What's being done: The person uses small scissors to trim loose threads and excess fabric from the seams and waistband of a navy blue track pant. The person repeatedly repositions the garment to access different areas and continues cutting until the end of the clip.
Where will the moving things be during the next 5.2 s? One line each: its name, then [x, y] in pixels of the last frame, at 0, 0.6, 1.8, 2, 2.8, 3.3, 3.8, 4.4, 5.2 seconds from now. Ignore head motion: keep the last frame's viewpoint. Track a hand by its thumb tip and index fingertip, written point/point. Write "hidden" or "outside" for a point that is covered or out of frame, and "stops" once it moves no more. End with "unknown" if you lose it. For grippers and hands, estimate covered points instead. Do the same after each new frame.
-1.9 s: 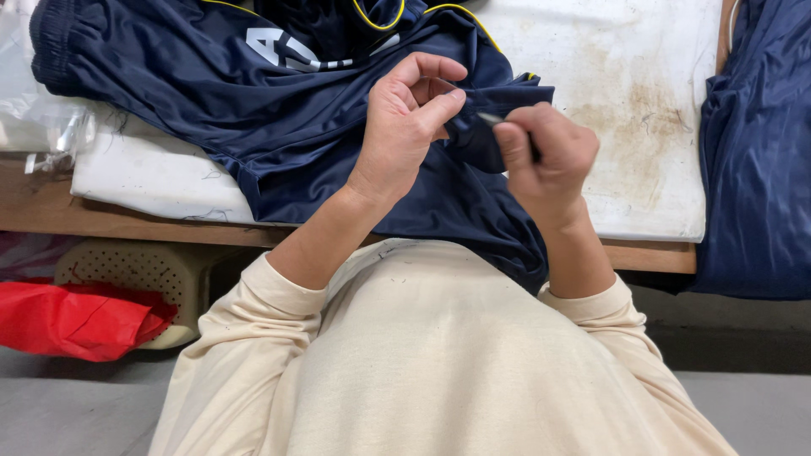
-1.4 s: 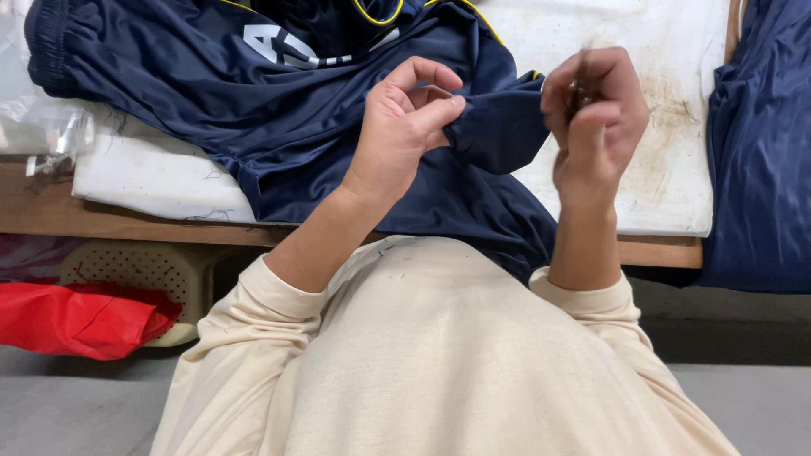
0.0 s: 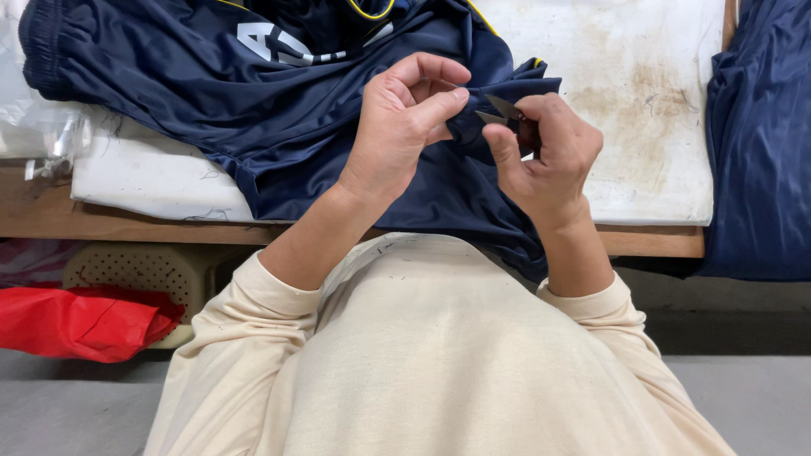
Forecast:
navy track pants with yellow piping: [302, 108] [317, 116] [301, 134] [314, 130] [298, 125] [280, 109] [287, 108] [282, 110] [278, 109]
small thread snips: [512, 117] [523, 140] [505, 150] [478, 167] [471, 136] [494, 69] [500, 55] [475, 118] [481, 105]
left hand: [462, 92]/[465, 78] [461, 92]/[487, 70] [406, 171]/[417, 142] [426, 171]/[433, 123] [428, 148]/[423, 93] [417, 114]/[393, 75] [433, 104]/[445, 74] [443, 117]/[460, 76] [446, 111]/[460, 61]
right hand: [482, 126]/[517, 114] [501, 139]/[514, 129] [480, 143]/[484, 131] [451, 167]/[468, 149] [434, 128]/[445, 132] [454, 89]/[456, 93] [486, 59]/[482, 64] [466, 108]/[488, 124] [479, 98]/[492, 117]

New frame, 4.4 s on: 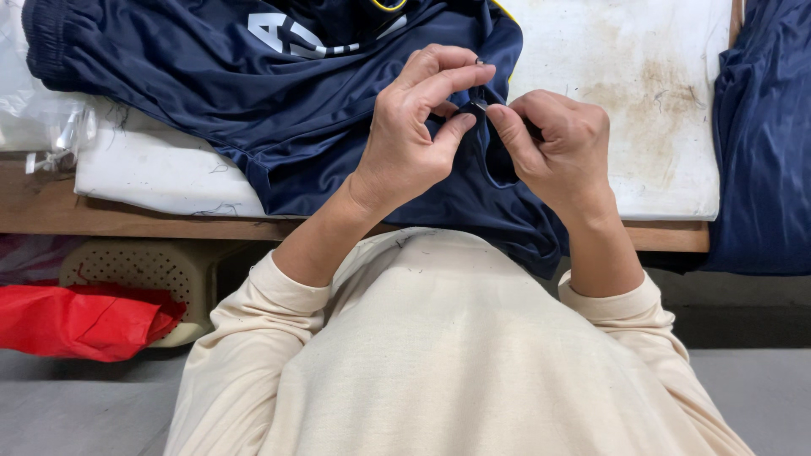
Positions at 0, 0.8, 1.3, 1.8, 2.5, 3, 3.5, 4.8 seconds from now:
navy track pants with yellow piping: [307, 108] [300, 107] [305, 105] [323, 81] [327, 104] [305, 85] [297, 105] [330, 116]
small thread snips: [501, 115] [507, 102] [506, 108] [543, 77] outside outside outside hidden
left hand: [470, 115]/[492, 72] [473, 109]/[494, 58] [474, 106]/[479, 43] [465, 122]/[487, 60] [422, 126]/[424, 81] [416, 143]/[422, 93] [409, 145]/[412, 115] unknown
right hand: [492, 105]/[512, 122] [506, 95]/[517, 115] [501, 105]/[511, 122] [526, 73]/[524, 92] outside outside outside outside

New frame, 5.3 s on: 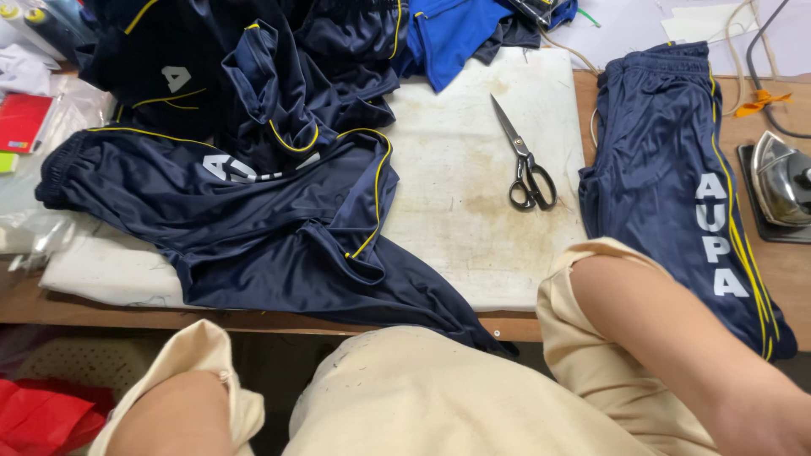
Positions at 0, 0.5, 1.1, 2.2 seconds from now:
small thread snips: hidden [444, 227] [424, 246] [427, 248]

